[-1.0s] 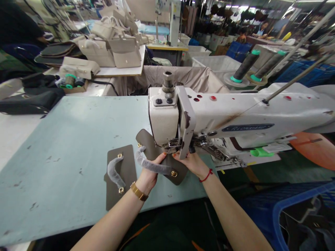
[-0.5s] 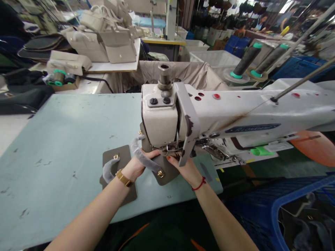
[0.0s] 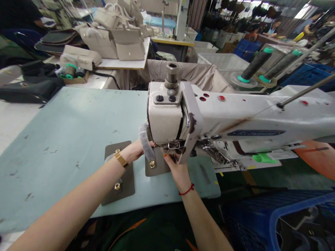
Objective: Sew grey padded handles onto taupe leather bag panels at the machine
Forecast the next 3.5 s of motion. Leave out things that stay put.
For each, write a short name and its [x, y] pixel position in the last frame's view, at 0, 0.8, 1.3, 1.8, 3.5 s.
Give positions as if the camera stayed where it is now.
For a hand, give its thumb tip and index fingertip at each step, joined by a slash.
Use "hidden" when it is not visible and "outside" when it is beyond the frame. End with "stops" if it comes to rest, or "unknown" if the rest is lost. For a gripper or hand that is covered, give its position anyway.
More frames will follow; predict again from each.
taupe leather panel with grey padded handle: [157, 152] [153, 153] [152, 154] [150, 150] [144, 150]
left hand: [156, 142]/[158, 138] [161, 168]/[156, 183] [161, 167]/[161, 172] [162, 161]/[160, 169] [151, 168]/[149, 160]
right hand: [166, 155]/[165, 157] [173, 170]/[168, 176] [168, 168]/[167, 177] [166, 160]/[165, 173] [170, 162]/[165, 168]

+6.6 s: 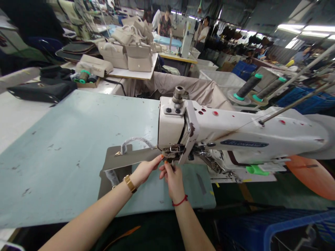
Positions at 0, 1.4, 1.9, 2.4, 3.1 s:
taupe leather panel with grey padded handle: [131, 158] [134, 172] [133, 168] [144, 187] [160, 188]
left hand: [162, 156]/[157, 167] [159, 163]/[158, 175] unknown
right hand: [166, 162]/[160, 169] [166, 165]/[160, 170] [156, 157]/[152, 166] [161, 162]/[160, 170] [165, 163]/[168, 169]

